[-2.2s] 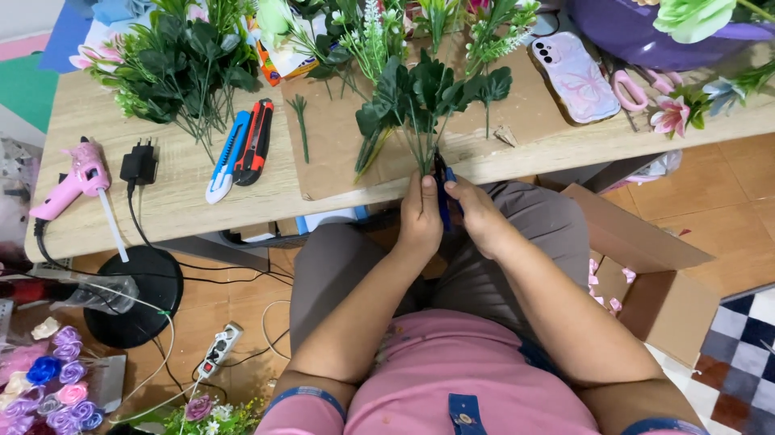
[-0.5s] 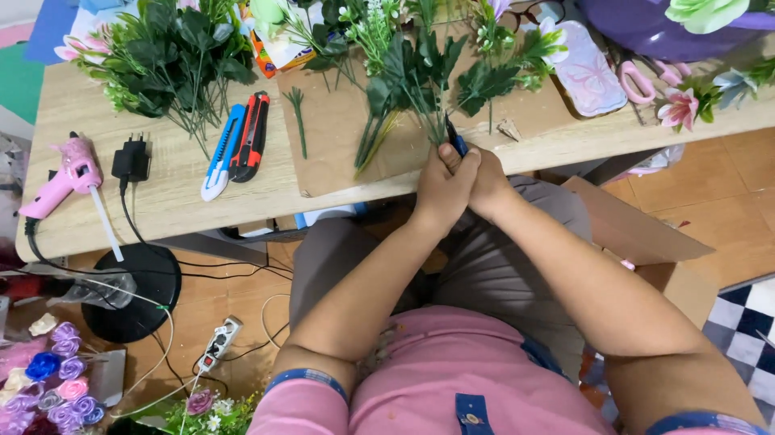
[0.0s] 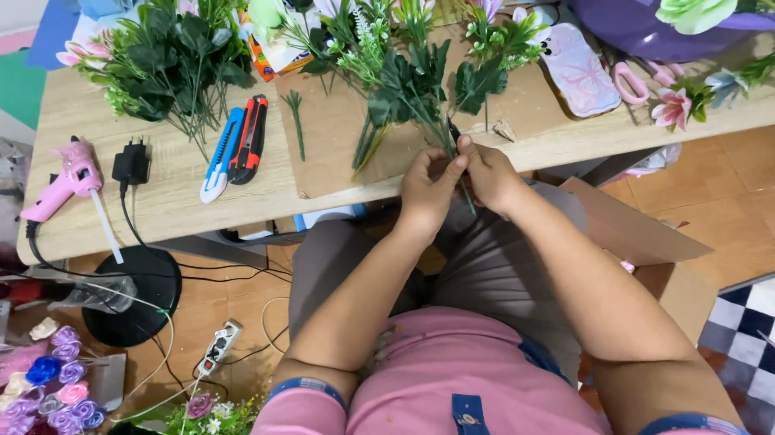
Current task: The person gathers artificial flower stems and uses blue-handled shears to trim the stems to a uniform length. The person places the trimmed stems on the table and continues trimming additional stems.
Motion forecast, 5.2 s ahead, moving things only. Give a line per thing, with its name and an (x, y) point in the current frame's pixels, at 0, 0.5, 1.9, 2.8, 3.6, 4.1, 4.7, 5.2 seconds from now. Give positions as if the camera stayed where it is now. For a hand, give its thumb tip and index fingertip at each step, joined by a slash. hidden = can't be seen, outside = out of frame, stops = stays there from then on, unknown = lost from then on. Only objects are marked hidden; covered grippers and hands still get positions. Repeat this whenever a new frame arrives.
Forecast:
blue-handled shears: (457, 138) (468, 152) (467, 154) (458, 113) (508, 107) (474, 144) (494, 152) (468, 183)
artificial flower bunch: (414, 94) (421, 96) (406, 92) (377, 86) (350, 122) (388, 124) (407, 113) (379, 112)
leafy lily sprig: (490, 73) (490, 73) (490, 73) (502, 70) (499, 69) (507, 94) stops
left hand: (461, 154)/(451, 158) (437, 173)/(436, 172) (430, 171)/(435, 169) (410, 169)/(416, 165) (403, 194)/(407, 186) (434, 209)/(441, 200) (425, 183)/(432, 199) (402, 168)/(411, 173)
right hand: (467, 138)/(458, 164) (458, 152)/(479, 157) (460, 156)/(471, 173) (442, 144)/(474, 129) (500, 124)/(519, 107) (435, 158)/(450, 150) (444, 170)/(463, 161) (445, 200)/(450, 180)

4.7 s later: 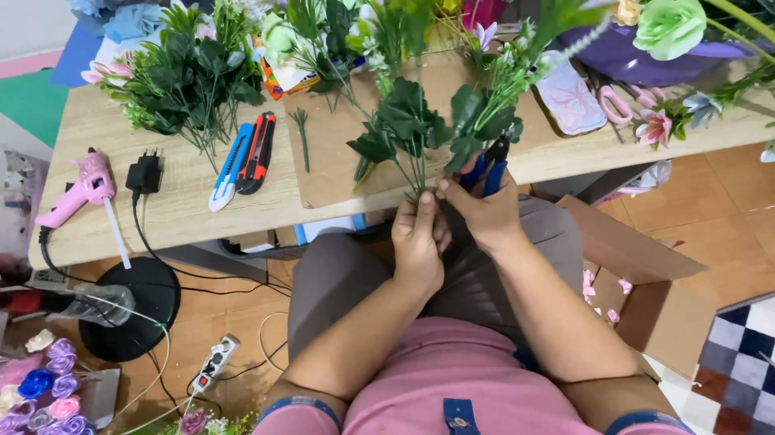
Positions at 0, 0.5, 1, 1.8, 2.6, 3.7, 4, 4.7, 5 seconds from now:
blue-handled shears: (490, 164) (466, 194) (443, 208) (442, 201) (441, 194) (449, 196) (448, 197) (443, 196) (442, 192)
artificial flower bunch: (409, 127) (383, 126) (394, 124) (408, 120) (390, 122) (405, 116) (412, 119) (408, 117) (405, 115)
left hand: (425, 192)/(432, 207) (404, 178)/(413, 183) (408, 177)/(417, 177) (412, 189)/(422, 201) (421, 184)/(425, 189) (416, 180)/(424, 189) (419, 184)/(427, 190) (413, 189)/(424, 195) (424, 187)/(438, 190)
right hand: (443, 180)/(461, 172) (444, 210)/(449, 191) (429, 215)/(432, 218) (432, 203)/(435, 206) (438, 201)/(436, 209) (436, 198)/(440, 200) (437, 200)/(439, 201) (433, 186)/(435, 211) (428, 188)/(434, 201)

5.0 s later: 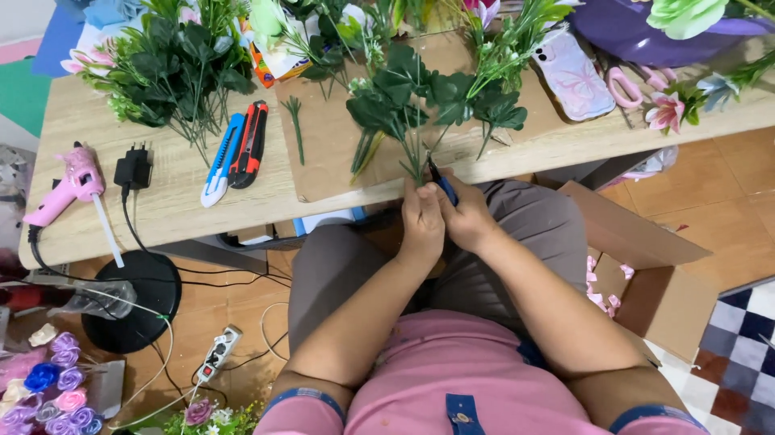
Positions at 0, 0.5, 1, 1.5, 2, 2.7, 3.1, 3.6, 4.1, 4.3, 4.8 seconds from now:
blue-handled shears: (442, 184) (438, 177) (440, 179) (492, 178) (468, 187) (461, 184) (460, 182) (454, 173) (455, 169) (455, 166) (462, 161)
artificial flower bunch: (402, 104) (398, 104) (391, 114) (393, 102) (430, 103) (433, 103) (434, 102) (432, 95) (434, 93) (429, 97) (415, 99)
leafy sprig with white blossoms: hidden (479, 76) (505, 103) stops
leafy lily sprig: hidden hidden hidden hidden hidden hidden hidden hidden hidden (485, 64) (474, 89)
left hand: (423, 181)/(438, 183) (459, 179)/(440, 170) (441, 168)/(442, 168) (408, 181)/(418, 164) (425, 193)/(436, 166) (434, 191)/(446, 176) (433, 187)/(442, 169) (472, 199)/(442, 174) (425, 170)/(445, 166) (432, 169)/(443, 164) (417, 169)/(429, 163)
right hand: (427, 180)/(433, 193) (421, 177)/(421, 181) (420, 187)/(425, 180) (467, 187)/(476, 181) (447, 201)/(447, 185) (445, 194)/(447, 195) (441, 185)/(449, 197) (434, 166)/(438, 190) (436, 174)/(436, 187) (436, 169)/(436, 188) (443, 168)/(450, 175)

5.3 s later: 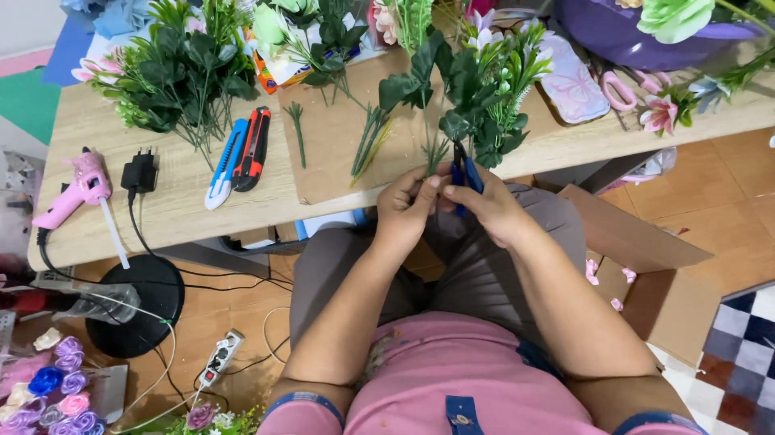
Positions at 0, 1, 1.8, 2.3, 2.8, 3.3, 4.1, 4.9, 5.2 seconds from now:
blue-handled shears: (464, 172) (453, 174) (441, 168) (431, 162) (444, 179) (437, 175) stops
artificial flower bunch: (426, 103) (434, 110) (423, 108) (410, 101) (414, 119) (424, 120) (422, 122) stops
left hand: (436, 173)/(441, 167) (428, 176)/(429, 169) (406, 170)/(422, 176) (401, 165)/(411, 169) (403, 173)/(397, 165) (410, 178)/(407, 169) (409, 177)/(407, 170) (403, 177)/(401, 170) (402, 177)/(400, 171)
right hand: (438, 184)/(440, 177) (433, 194)/(435, 185) (424, 190)/(426, 195) (413, 184)/(419, 187) (423, 196)/(424, 185) (417, 197)/(420, 191) stops

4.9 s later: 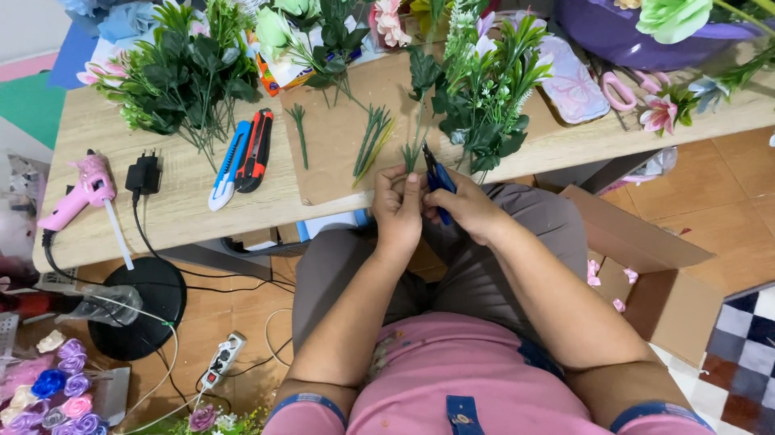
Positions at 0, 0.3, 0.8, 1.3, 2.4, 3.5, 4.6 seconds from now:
right hand: (421, 197)/(422, 194) (420, 196)/(422, 194) (422, 190)/(423, 190) (422, 180)/(425, 194) (423, 181)/(426, 186) (425, 177)/(424, 181) (421, 187)/(421, 194)

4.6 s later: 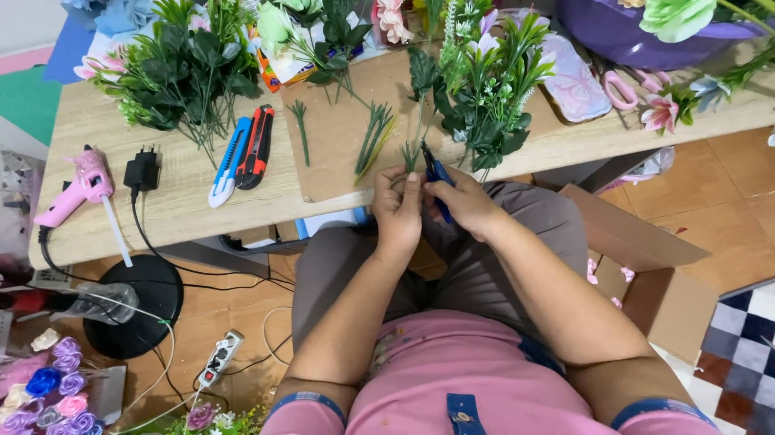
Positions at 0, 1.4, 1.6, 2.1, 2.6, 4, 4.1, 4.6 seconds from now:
blue-handled shears: (435, 173) (431, 169) (445, 157) (443, 166) (440, 168) (435, 171) (432, 172) (445, 183)
artificial flower bunch: (418, 126) (412, 129) (395, 134) (408, 136) (414, 148) (413, 160) (412, 157) (355, 124)
left hand: (406, 176)/(404, 171) (406, 172)/(405, 172) (396, 171)/(401, 174) (399, 172)/(399, 168) (409, 176)/(403, 170) (411, 175)/(409, 169) (412, 172)/(409, 167) (358, 140)/(350, 135)
right hand: (424, 184)/(423, 191) (417, 182)/(424, 194) (432, 166)/(440, 178) (425, 183)/(420, 169) (418, 183)/(418, 174) (423, 195)/(426, 193) (419, 197)/(423, 196) (428, 209)/(436, 206)

